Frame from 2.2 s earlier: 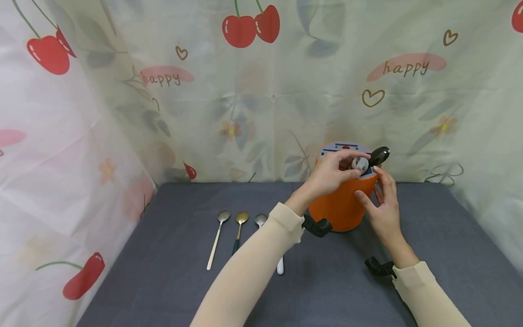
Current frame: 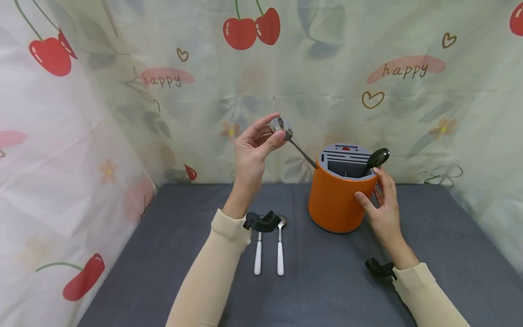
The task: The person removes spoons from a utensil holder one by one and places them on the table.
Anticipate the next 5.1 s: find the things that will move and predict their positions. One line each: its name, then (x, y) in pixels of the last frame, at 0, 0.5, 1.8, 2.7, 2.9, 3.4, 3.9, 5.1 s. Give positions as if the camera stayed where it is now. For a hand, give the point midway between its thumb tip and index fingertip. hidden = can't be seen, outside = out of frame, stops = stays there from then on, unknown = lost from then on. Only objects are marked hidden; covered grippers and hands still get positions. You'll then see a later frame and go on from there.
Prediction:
silver metal spoon: (297, 148) (268, 160) (208, 187) (198, 217) (198, 220) (199, 226) (200, 230) (200, 234)
left hand: (281, 127) (256, 136) (203, 161) (206, 186) (207, 190) (208, 199) (209, 206) (206, 208)

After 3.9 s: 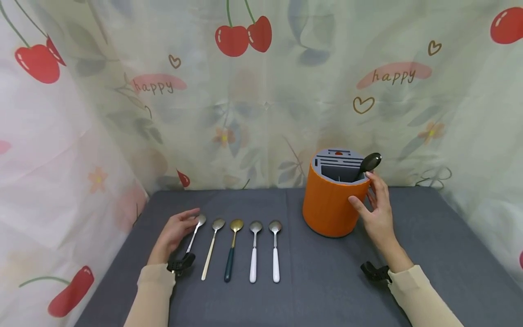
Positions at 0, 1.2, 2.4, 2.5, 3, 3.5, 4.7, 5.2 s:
left hand: (202, 212) (200, 214) (225, 189) (230, 187) (251, 177) (273, 163) (329, 147) (357, 150)

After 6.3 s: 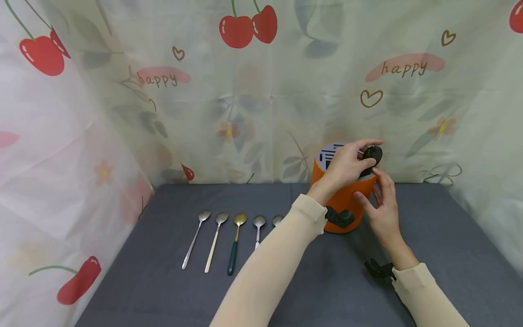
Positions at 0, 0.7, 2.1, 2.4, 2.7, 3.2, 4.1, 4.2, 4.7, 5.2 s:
black spoon: (370, 161) (358, 149) (276, 136) (269, 144) (256, 158) (228, 173) (182, 188) (177, 191) (173, 201) (177, 214)
left hand: (376, 152) (355, 129) (267, 114) (262, 123) (251, 134) (222, 148) (181, 164) (178, 165) (181, 175) (188, 188)

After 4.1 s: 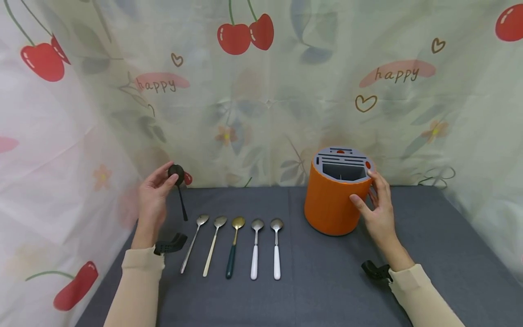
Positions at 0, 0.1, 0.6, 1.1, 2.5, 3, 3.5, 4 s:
black spoon: (180, 192) (176, 194) (171, 205) (175, 218) (182, 227) stops
left hand: (180, 167) (176, 169) (179, 179) (186, 192) (192, 205) stops

